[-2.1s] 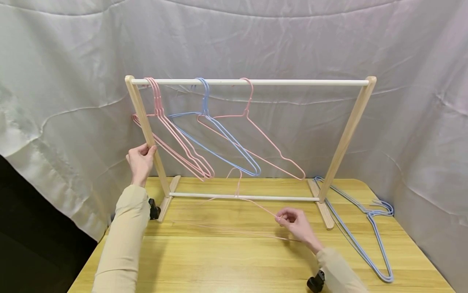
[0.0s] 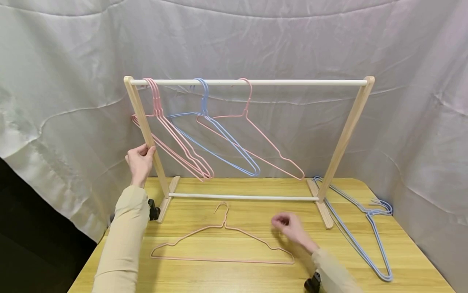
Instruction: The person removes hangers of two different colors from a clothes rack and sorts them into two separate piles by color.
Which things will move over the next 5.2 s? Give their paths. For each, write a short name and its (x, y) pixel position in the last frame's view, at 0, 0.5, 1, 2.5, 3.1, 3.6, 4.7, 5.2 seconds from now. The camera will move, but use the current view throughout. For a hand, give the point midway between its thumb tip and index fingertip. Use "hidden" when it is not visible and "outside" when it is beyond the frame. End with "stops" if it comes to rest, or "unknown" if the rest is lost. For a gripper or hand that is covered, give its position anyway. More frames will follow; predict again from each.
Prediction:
pink wire hanger: (245, 118) (245, 118) (244, 118) (249, 114) (256, 114) (262, 126) (253, 168) (240, 193)
right hand: (273, 221) (295, 151) (277, 153) (279, 150) (284, 154) (291, 164) (284, 199) (274, 218)

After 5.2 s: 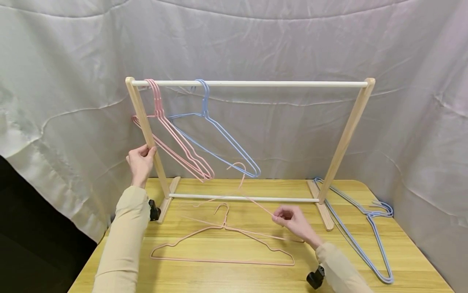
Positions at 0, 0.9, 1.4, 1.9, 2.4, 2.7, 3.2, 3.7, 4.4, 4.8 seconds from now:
pink wire hanger: (240, 194) (224, 222) (224, 226) stops
blue wire hanger: (207, 118) (207, 118) (207, 118) (207, 118) (207, 118) (207, 118) (215, 113) (229, 106) (256, 116) (274, 120)
right hand: (274, 219) (261, 239) (259, 244) (262, 217) (246, 159) (243, 155) (251, 148) (263, 149) (284, 161) (299, 168)

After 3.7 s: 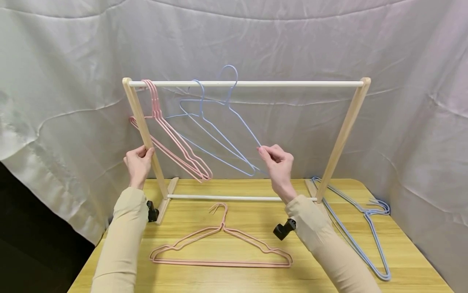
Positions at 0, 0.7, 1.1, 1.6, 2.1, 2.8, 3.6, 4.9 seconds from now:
blue wire hanger: (227, 107) (254, 116) (272, 120) (317, 126) (365, 139) (417, 158) (410, 169) (373, 202)
right hand: (261, 149) (282, 160) (297, 167) (335, 178) (376, 194) (411, 215) (411, 222) (390, 237)

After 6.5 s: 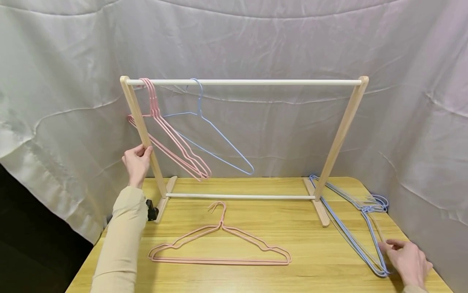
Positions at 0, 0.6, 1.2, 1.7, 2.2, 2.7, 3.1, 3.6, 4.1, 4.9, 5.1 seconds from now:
blue wire hanger: (200, 116) (200, 116) (200, 116) (199, 117) (208, 109) (229, 103) (255, 114) (301, 131) (343, 146) (404, 160) (413, 163)
right hand: (383, 238) (298, 170) (231, 148) (231, 144) (239, 143) (259, 145) (281, 158) (321, 176) (357, 191) (400, 207) (404, 210)

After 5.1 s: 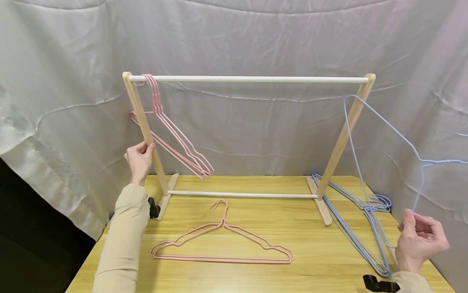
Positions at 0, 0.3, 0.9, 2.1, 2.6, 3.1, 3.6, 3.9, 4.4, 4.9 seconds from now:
blue wire hanger: (421, 163) (439, 167) (404, 178) (372, 202) (368, 208) stops
right hand: (410, 211) (417, 215) (405, 222) (382, 233) (380, 218) (313, 186) (244, 163) (218, 152) (191, 148) (191, 146)

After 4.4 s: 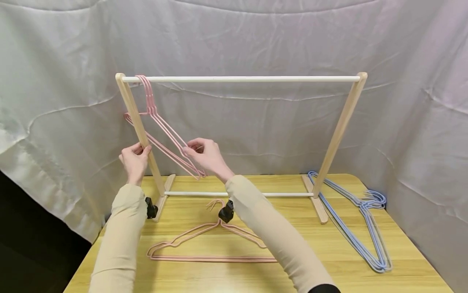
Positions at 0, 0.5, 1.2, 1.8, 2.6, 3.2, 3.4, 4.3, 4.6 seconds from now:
pink wire hanger: (155, 113) (157, 114) (161, 112) (169, 104) (185, 98) (208, 125) (219, 134) (236, 184) (225, 204)
right hand: (186, 148) (186, 147) (190, 145) (197, 140) (213, 140) (238, 161) (249, 170) (269, 207) (262, 220)

